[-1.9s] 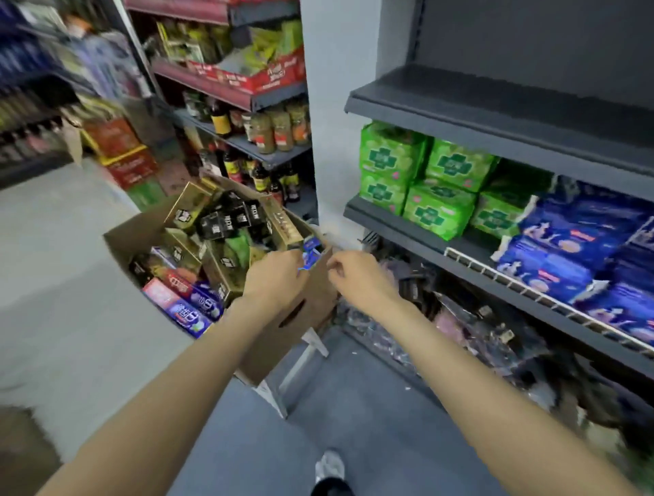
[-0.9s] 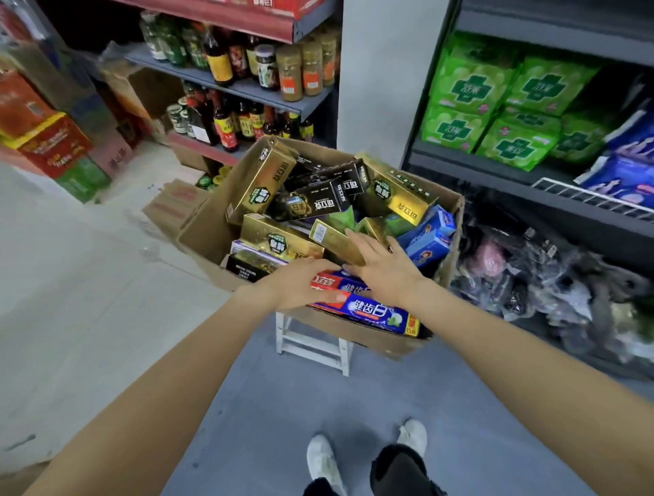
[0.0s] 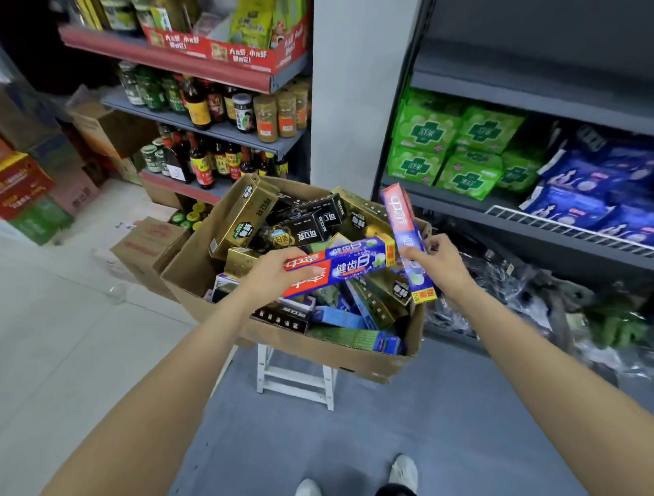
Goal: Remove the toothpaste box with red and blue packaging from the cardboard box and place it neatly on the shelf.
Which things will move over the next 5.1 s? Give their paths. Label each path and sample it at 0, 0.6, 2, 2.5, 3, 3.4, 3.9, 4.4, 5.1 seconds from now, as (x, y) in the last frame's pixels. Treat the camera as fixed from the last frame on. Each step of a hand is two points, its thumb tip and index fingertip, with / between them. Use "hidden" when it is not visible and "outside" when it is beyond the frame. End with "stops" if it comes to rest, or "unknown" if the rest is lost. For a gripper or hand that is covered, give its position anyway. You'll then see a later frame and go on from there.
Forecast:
red and blue toothpaste box: (337, 266) (563, 192) outside outside outside outside outside outside outside
red and blue toothpaste box: (409, 243) (579, 200) outside outside outside outside outside outside outside
left hand: (320, 268)/(312, 264) (544, 201)/(538, 202) outside outside outside outside outside outside outside
right hand: (398, 251)/(421, 247) (589, 186)/(556, 198) outside outside outside outside outside outside outside

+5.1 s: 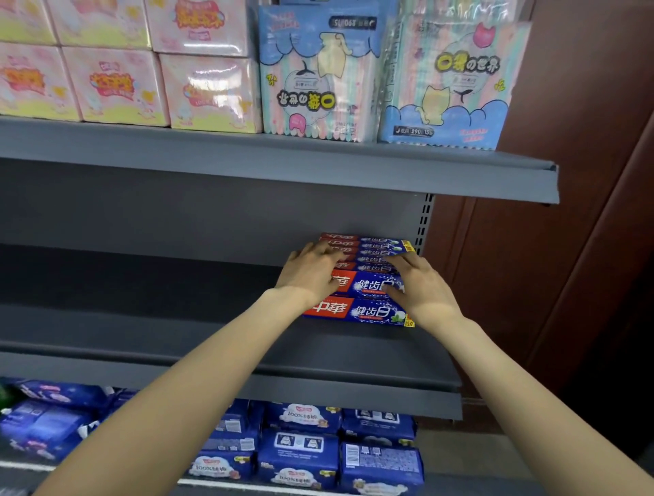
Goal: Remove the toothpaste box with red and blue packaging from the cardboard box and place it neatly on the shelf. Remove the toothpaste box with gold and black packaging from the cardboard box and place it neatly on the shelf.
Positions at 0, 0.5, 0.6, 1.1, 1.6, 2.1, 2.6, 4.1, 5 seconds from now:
gold toothpaste box: hidden hidden hidden outside outside outside outside (40, 301) (234, 277)
gold toothpaste box: hidden hidden hidden outside outside outside outside outside (219, 244)
left hand: (340, 277)/(345, 250) (170, 278)/(179, 264) (57, 297)/(71, 286) outside outside outside outside outside/(1, 274) (212, 249)/(225, 221)
right hand: (384, 280)/(386, 250) (211, 291)/(209, 280) (103, 312)/(106, 297) outside outside outside outside (42, 292)/(45, 297) (234, 256)/(273, 239)

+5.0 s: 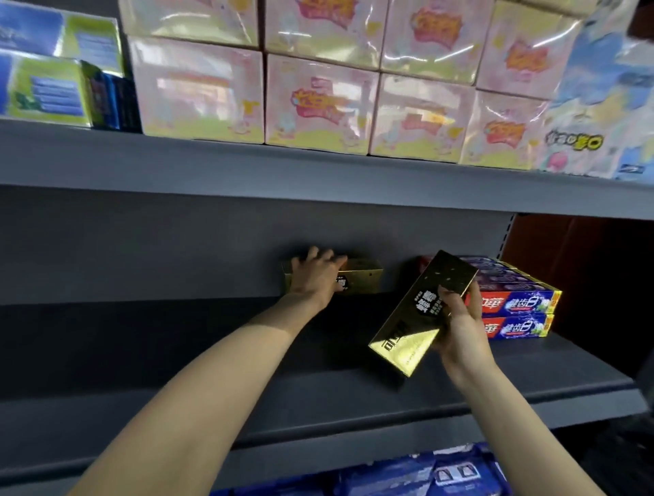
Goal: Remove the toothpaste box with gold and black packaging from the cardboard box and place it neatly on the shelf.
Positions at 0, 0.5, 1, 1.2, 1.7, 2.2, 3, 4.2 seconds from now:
gold toothpaste box: (424, 312) (438, 298) (416, 292) (397, 285) (361, 266) (364, 298) stops
gold toothpaste box: (342, 276) (360, 281) (361, 290) (355, 284) stops
left hand: (341, 282)/(345, 251) (362, 283)/(366, 256) (358, 278)/(364, 266) (349, 260)/(353, 266) (342, 271)/(337, 244) (348, 301)/(341, 273) (298, 304)/(301, 297) unknown
right hand: (439, 290)/(461, 268) (454, 272)/(473, 262) (430, 271)/(455, 255) (414, 268)/(441, 255) (370, 266)/(389, 257) (384, 299)/(394, 271) (335, 319)/(332, 307) unknown

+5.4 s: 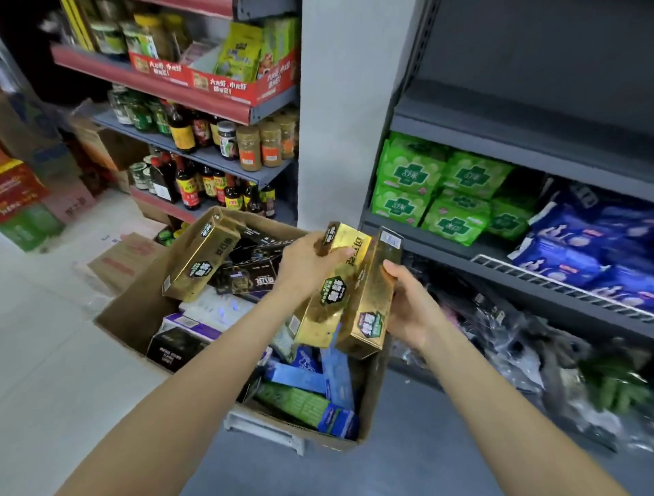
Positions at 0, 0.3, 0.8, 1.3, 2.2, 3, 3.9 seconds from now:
gold toothpaste box: (371, 294) (489, 281) outside outside outside outside outside
gold toothpaste box: (332, 284) (456, 269) outside outside outside outside outside
left hand: (354, 247)/(335, 240) (490, 223)/(457, 237) outside outside outside outside outside
right hand: (377, 264)/(362, 271) (490, 251)/(469, 252) outside outside outside outside outside

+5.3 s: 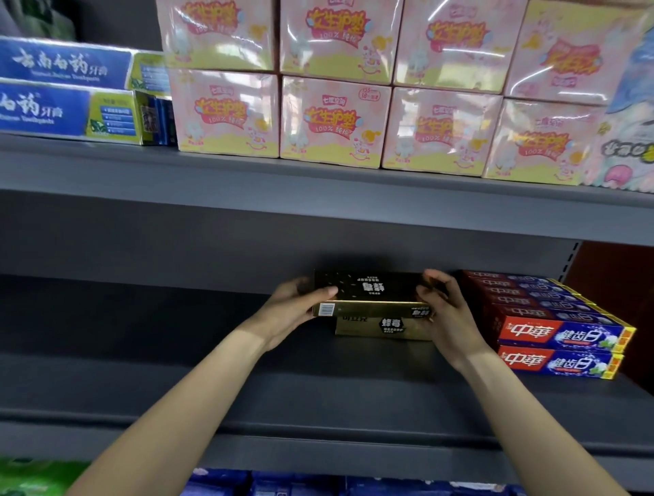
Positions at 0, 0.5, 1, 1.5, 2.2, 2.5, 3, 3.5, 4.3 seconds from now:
gold toothpaste box: (372, 295) (380, 301) (375, 312) (357, 309) (391, 329) (391, 332) (385, 342) stops
left hand: (335, 291)/(333, 280) (343, 314)/(333, 283) (373, 300)/(371, 298) (341, 287)/(304, 254) (354, 327)/(348, 312) (353, 326)/(345, 294) (315, 328)/(323, 315) outside unknown
right hand: (418, 292)/(421, 277) (419, 292)/(425, 282) (382, 279)/(380, 266) (378, 328)/(379, 288) (422, 334)/(410, 303) (416, 335)/(410, 308) (365, 344)/(359, 320) outside unknown

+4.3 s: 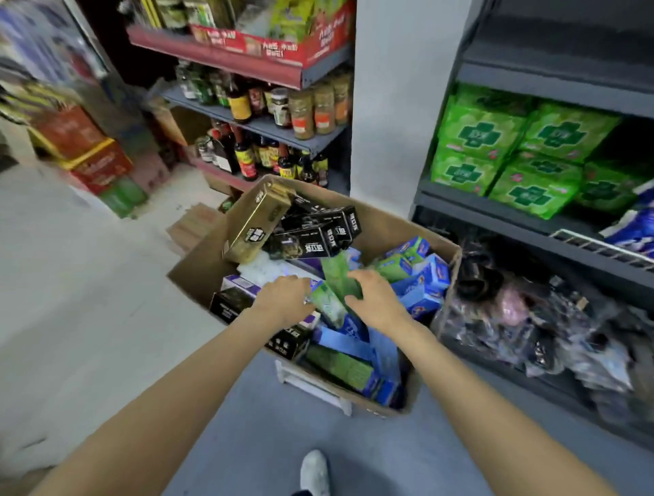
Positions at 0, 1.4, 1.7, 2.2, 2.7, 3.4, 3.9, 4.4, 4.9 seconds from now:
black toothpaste box with gold emblem: (255, 322) (324, 268) (361, 238) (478, 200) outside outside outside outside outside
black toothpaste box with gold emblem: (304, 243) (304, 243) (322, 242) (392, 199) outside outside outside outside outside
left hand: (311, 301)/(305, 290) (271, 247)/(278, 225) (310, 259)/(302, 222) (406, 167)/(379, 164) outside outside outside outside outside
right hand: (345, 295)/(347, 273) (350, 270)/(349, 276) (385, 246)/(368, 253) (490, 203)/(462, 212) outside outside outside outside outside

